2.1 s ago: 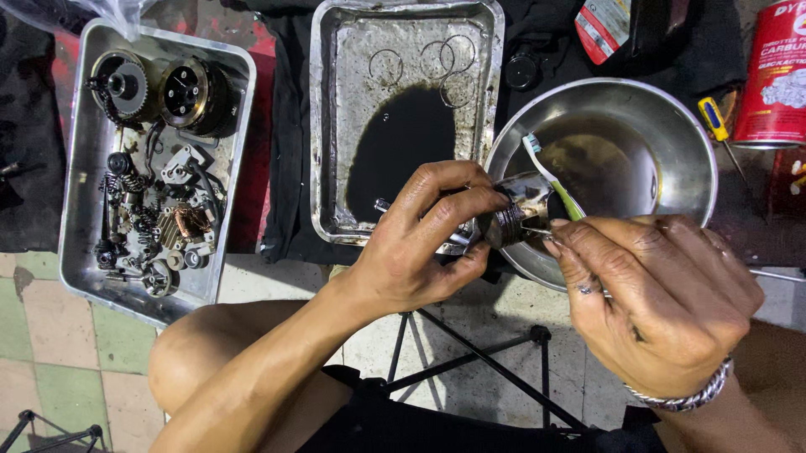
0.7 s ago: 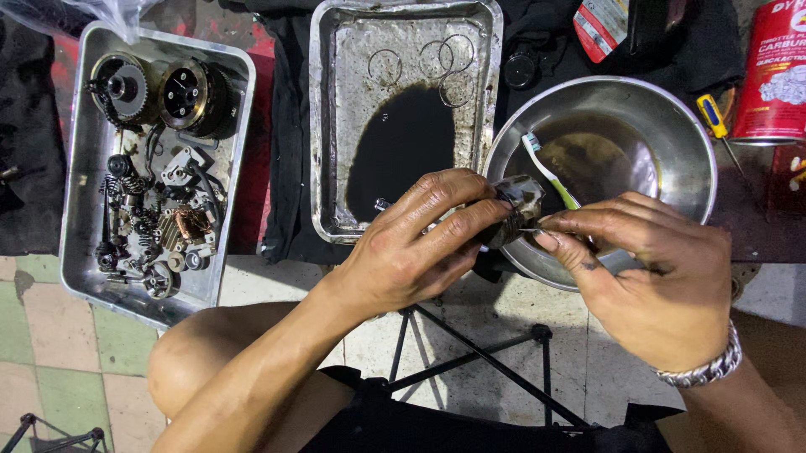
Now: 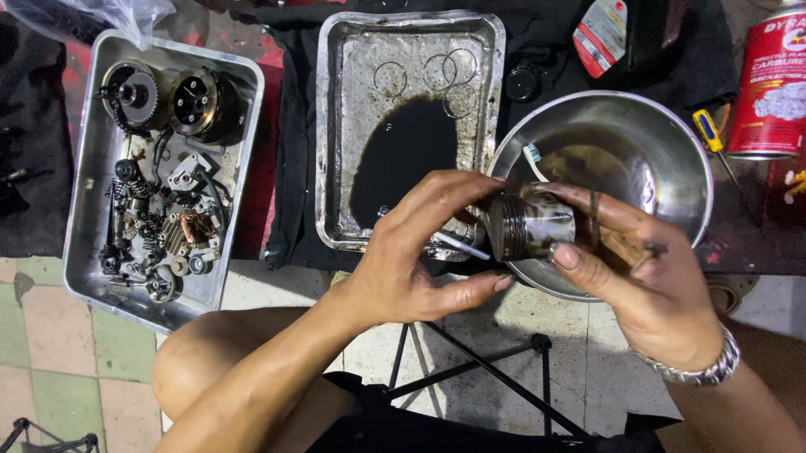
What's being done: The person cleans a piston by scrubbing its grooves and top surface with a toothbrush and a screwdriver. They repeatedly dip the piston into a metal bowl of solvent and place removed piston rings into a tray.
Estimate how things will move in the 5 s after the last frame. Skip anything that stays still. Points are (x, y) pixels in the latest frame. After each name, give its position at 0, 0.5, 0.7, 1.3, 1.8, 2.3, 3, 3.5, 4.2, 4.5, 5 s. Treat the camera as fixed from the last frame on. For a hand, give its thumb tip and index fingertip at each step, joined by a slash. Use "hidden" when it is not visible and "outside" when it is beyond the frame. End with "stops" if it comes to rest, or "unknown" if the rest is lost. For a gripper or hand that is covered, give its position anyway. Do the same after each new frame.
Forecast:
dirty metal piston: (533, 226) (529, 229) (527, 228) (528, 230) (527, 239) (530, 245) (530, 246) (528, 254) (523, 267) (524, 269) (527, 273)
thin metal screwdriver: (593, 216) (595, 219) (596, 220) (601, 226) (607, 240) (600, 235) (591, 229) (585, 231) (578, 234) (585, 236) (580, 241)
left hand: (499, 283)/(492, 187) (499, 280)/(488, 195) (497, 278)/(488, 194) (489, 269)/(492, 203) (496, 290)/(492, 203) (496, 296)/(493, 216) (497, 297)/(493, 212) (495, 305)/(499, 215) (484, 294)/(497, 235) (490, 293)/(497, 221) (486, 321)/(500, 224)
right hand: (560, 257)/(550, 198) (560, 264)/(556, 197) (556, 268)/(554, 195) (552, 276)/(552, 194) (547, 281)/(550, 223) (553, 285)/(554, 239) (544, 289)/(544, 211) (535, 303)/(535, 225) (535, 310)/(530, 226) (534, 320)/(531, 228) (522, 320)/(539, 236)

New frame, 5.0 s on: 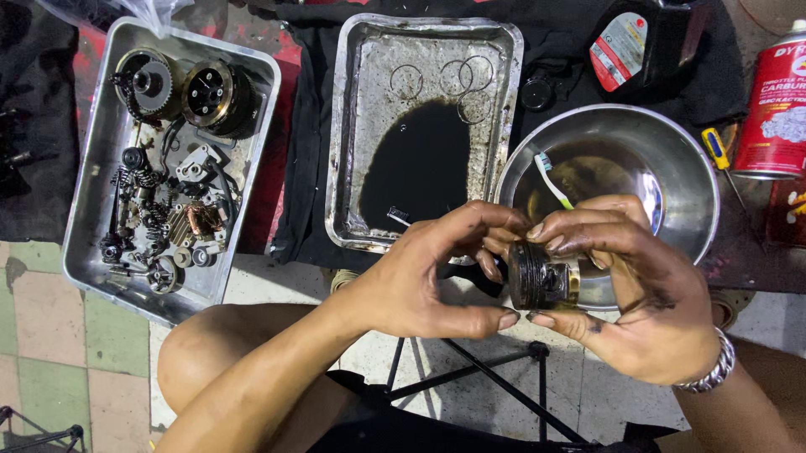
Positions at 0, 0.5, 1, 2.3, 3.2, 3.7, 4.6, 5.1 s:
dirty metal piston: (544, 277) (541, 278) (533, 247) (526, 226) (537, 232) (546, 245) (545, 365) (531, 387)
thin metal screwdriver: (598, 248) (593, 252) (588, 257) (552, 255) (624, 262) (606, 248) hidden hidden
left hand: (500, 323)/(518, 227) (514, 323)/(520, 241) (503, 290)/(506, 218) (496, 268)/(521, 221) (503, 267)/(515, 215) (531, 296)/(535, 207) (496, 383)/(512, 322) (486, 385)/(509, 340)
right hand: (536, 324)/(558, 241) (530, 321)/(561, 262) (588, 254)/(597, 226) (584, 262)/(575, 245) (574, 256)/(584, 226) (572, 266)/(565, 218) (519, 399)/(608, 365) (484, 402)/(589, 409)

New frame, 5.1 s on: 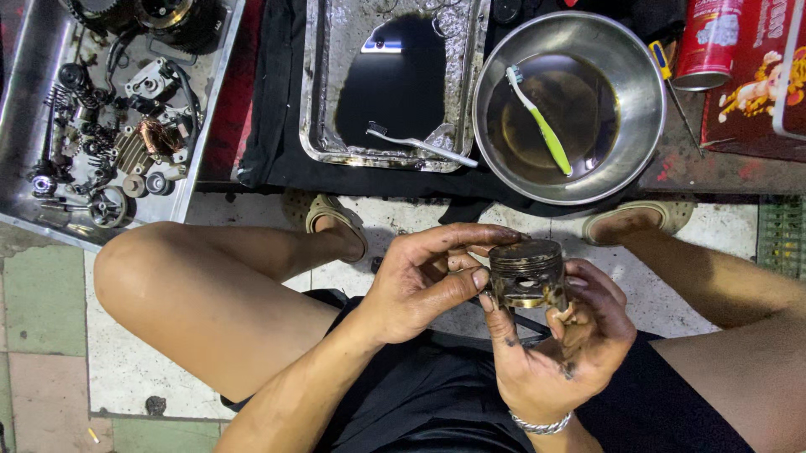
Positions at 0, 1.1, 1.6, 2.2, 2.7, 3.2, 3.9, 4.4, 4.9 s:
dirty metal piston: (526, 274) (509, 284) (497, 283) (502, 274) (504, 274) (502, 275) (499, 278) (496, 276) (503, 280)
left hand: (483, 279)/(502, 235) (490, 296)/(504, 227) (465, 292)/(499, 219) (470, 278)/(495, 232) (467, 275)/(500, 235) (475, 267)/(505, 236) (478, 278)/(503, 237) (475, 282)/(497, 234) (464, 275)/(503, 238)
right hand: (481, 300)/(583, 281) (481, 308)/(547, 297) (489, 331)/(542, 261) (501, 318)/(562, 253) (502, 308)/(552, 255) (493, 306)/(548, 259) (485, 306)/(542, 261) (484, 308)/(537, 263) (485, 319)/(546, 250)

